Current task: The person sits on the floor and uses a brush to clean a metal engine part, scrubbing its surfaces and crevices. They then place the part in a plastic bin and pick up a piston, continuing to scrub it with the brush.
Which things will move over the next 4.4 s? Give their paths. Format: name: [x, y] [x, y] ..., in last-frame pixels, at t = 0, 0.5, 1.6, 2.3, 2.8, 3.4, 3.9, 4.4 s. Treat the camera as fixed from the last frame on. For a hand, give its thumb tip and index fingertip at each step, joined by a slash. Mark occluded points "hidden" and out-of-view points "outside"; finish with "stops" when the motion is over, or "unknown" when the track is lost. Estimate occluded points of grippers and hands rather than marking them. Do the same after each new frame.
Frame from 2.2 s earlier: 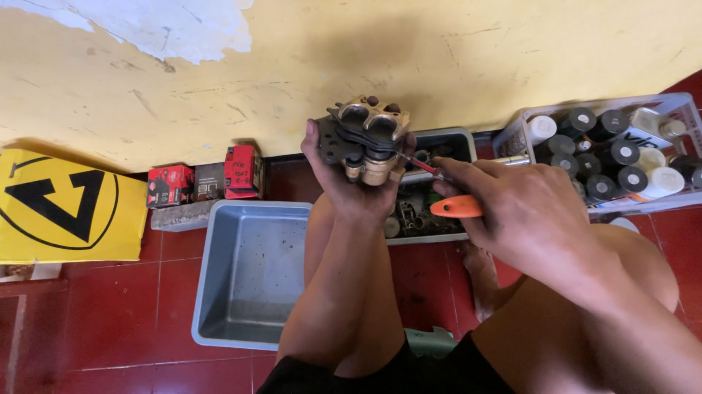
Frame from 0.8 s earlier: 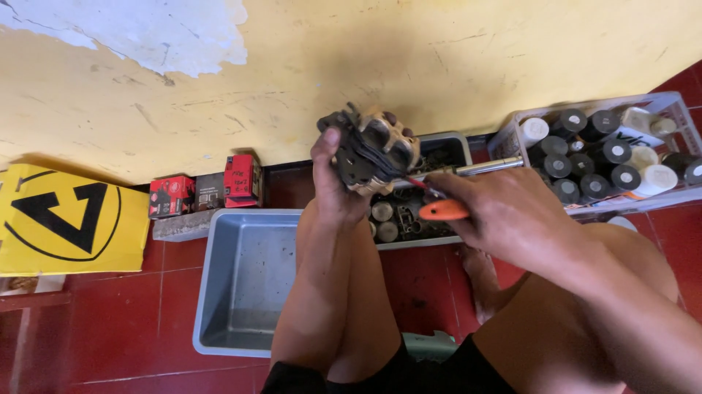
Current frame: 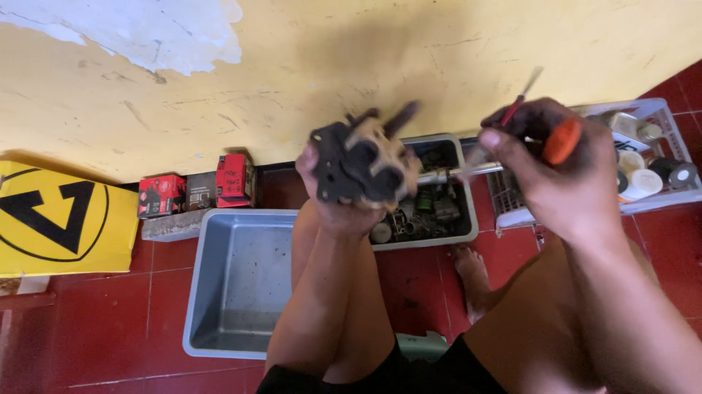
gold and black brake caliper: [362, 164] [409, 172] [374, 153] [380, 155] [398, 174] [393, 158] [432, 147] [459, 203]
orange-handled brush: [548, 148] [574, 160] [452, 220] [477, 211] [501, 157] [638, 144] outside [645, 215]
thin red-shafted screwdriver: [510, 114] [415, 116] [350, 106] [366, 105] [397, 120] [557, 111] [684, 132] [604, 179]
left hand: [319, 150]/[380, 128] [366, 141]/[405, 129] [327, 136]/[356, 123] [330, 138]/[379, 123] [341, 138]/[383, 127] [368, 148]/[407, 131] [440, 161]/[429, 134] [472, 227]/[425, 150]
right hand: [485, 131]/[494, 136] [604, 108]/[531, 105] [441, 210]/[402, 176] [460, 186]/[426, 156] [452, 162]/[447, 179] [570, 144]/[584, 114] [690, 135]/[677, 156] [567, 182]/[596, 166]

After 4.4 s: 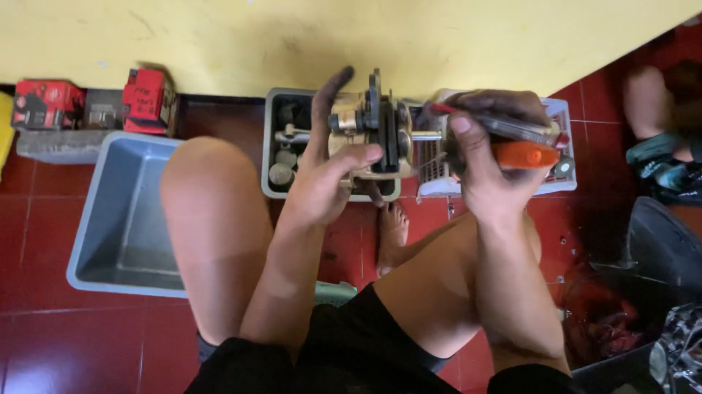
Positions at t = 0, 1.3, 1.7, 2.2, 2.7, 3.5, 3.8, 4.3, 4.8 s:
gold and black brake caliper: [371, 131] [317, 138] [328, 134] [326, 122] [314, 117] [330, 137] [347, 141] [363, 183] [364, 179]
orange-handled brush: [511, 154] [432, 173] [481, 153] [431, 212] [425, 208] [478, 164] [509, 148] [481, 135] [490, 117]
thin red-shafted screwdriver: [488, 120] [415, 145] [460, 117] [413, 181] [407, 178] [460, 140] [509, 109] [448, 105] [447, 80]
left hand: [376, 153]/[348, 76] [314, 154]/[314, 98] [338, 163]/[319, 91] [330, 153]/[311, 88] [347, 171]/[317, 122] [367, 187]/[329, 106] [361, 184]/[305, 70] [354, 227]/[356, 95] [374, 226]/[304, 85]
right hand: [461, 121]/[484, 108] [386, 148]/[399, 134] [434, 118]/[467, 105] [371, 183]/[387, 166] [369, 179]/[383, 164] [441, 151]/[428, 153] [470, 115]/[558, 58] [429, 119]/[450, 105] [448, 93]/[448, 79]

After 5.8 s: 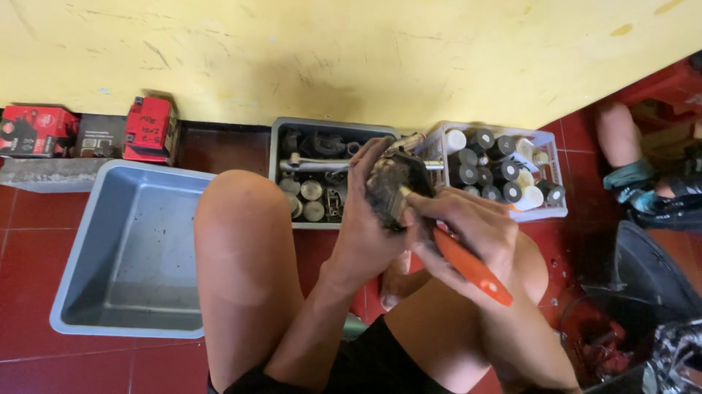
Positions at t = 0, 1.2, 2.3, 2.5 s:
gold and black brake caliper: [398, 178] [384, 175] [363, 166] [374, 173]
orange-handled brush: [448, 245] [463, 237] [506, 209] [577, 180]
thin red-shafted screwdriver: [410, 142] [396, 138] [381, 127] [396, 133]
left hand: [428, 209]/[384, 141] [425, 217]/[374, 145] [394, 196]/[350, 137] [372, 203]/[355, 140]
right hand: [412, 214]/[416, 210] [415, 222]/[411, 211] [467, 204]/[469, 196] [565, 171]/[570, 151]

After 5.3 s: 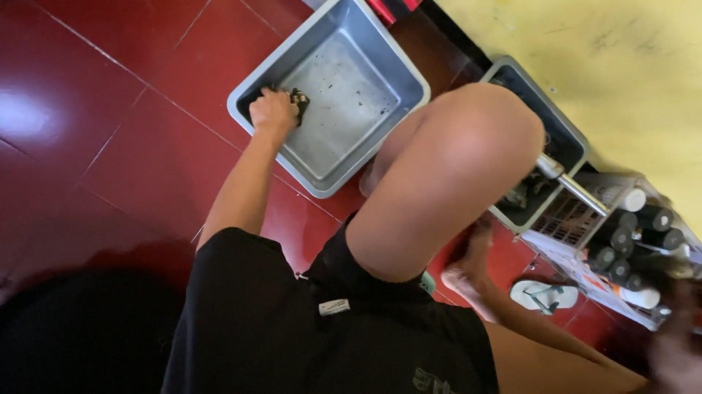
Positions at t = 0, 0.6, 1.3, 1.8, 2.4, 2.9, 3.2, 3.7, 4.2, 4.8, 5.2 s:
gold and black brake caliper: [294, 104] [280, 115] [249, 109] [248, 129] [286, 85] [266, 99] stops
orange-handled brush: hidden [646, 368] [649, 393] outside [647, 318] [481, 129] [468, 135] [556, 176] [553, 225] [562, 210] [553, 210]
metal piston: [450, 133] [450, 133] [450, 133] [450, 133] [450, 133] [450, 133] [458, 133] [517, 162] [474, 171] [472, 182] [466, 181]
left hand: [295, 110]/[282, 101] [282, 118]/[270, 110] [269, 133]/[263, 128] [277, 143]/[270, 136] [338, 85]/[333, 70] [312, 114]/[311, 108] [305, 120]/[307, 122] [478, 117]/[476, 131] [512, 153]/[507, 172] [510, 166]/[500, 175] [504, 160]/[502, 169]

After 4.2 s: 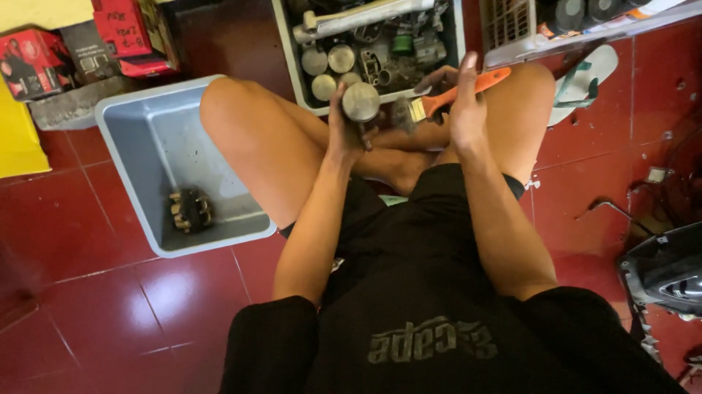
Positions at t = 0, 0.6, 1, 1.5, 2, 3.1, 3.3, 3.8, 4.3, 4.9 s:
orange-handled brush: [444, 98] [406, 109] [396, 120] [474, 78] [546, 141] [518, 195] [566, 225] [509, 182] [366, 33] [310, 65]
thin red-shafted screwdriver: hidden hidden hidden hidden hidden hidden hidden hidden [421, 179] [475, 224]
metal piston: [360, 103] [371, 110] [369, 111] [367, 90] [374, 100] [358, 92] [362, 94] [385, 93] [356, 88] [354, 102]
left hand: [341, 82]/[366, 92] [357, 89]/[364, 100] [352, 85]/[365, 87] [338, 98]/[367, 90] [397, 121]/[349, 43] [329, 108]/[379, 83] [362, 115]/[339, 87] [390, 103]/[382, 73] [354, 146]/[342, 101] [327, 158]/[347, 110]
right hand: [457, 69]/[459, 78] [384, 111]/[384, 98] [377, 116]/[374, 104] [443, 71]/[453, 61] [521, 139]/[531, 121] [496, 206]/[512, 179] [522, 223]/[536, 209] [463, 175]/[503, 150] [424, 189]/[429, 171] [467, 240]/[483, 226]

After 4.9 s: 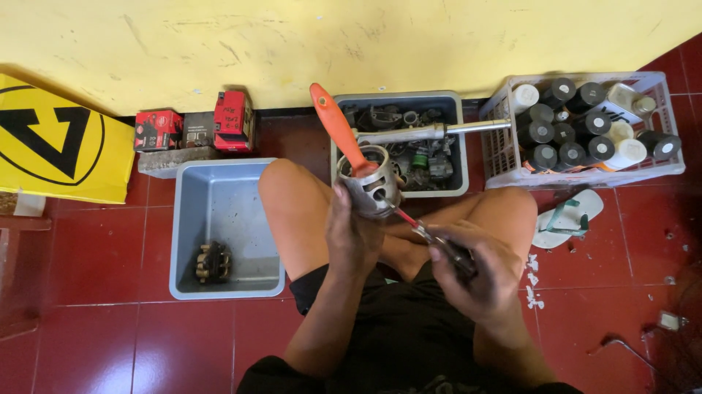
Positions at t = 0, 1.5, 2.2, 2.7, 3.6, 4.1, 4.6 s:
orange-handled brush: [341, 134] [357, 168] [380, 177] [443, 256] [443, 244] [523, 245] [460, 227]
thin red-shafted screwdriver: [428, 235] [456, 261] [447, 232] hidden hidden [557, 233] hidden
metal piston: [370, 183] [369, 203] [385, 210] [420, 218] [419, 213] [399, 199] [369, 204]
left hand: [339, 191]/[359, 165] [346, 204]/[354, 165] [384, 202]/[385, 190] [436, 229]/[430, 188] [425, 212]/[432, 192] [410, 211]/[408, 177] [331, 168]/[368, 165]
right hand: [422, 248]/[432, 236] [458, 276]/[475, 255] [444, 248]/[453, 225] [417, 259]/[419, 224] [419, 231]/[423, 228] [499, 236]/[520, 226] [431, 255]/[441, 235]

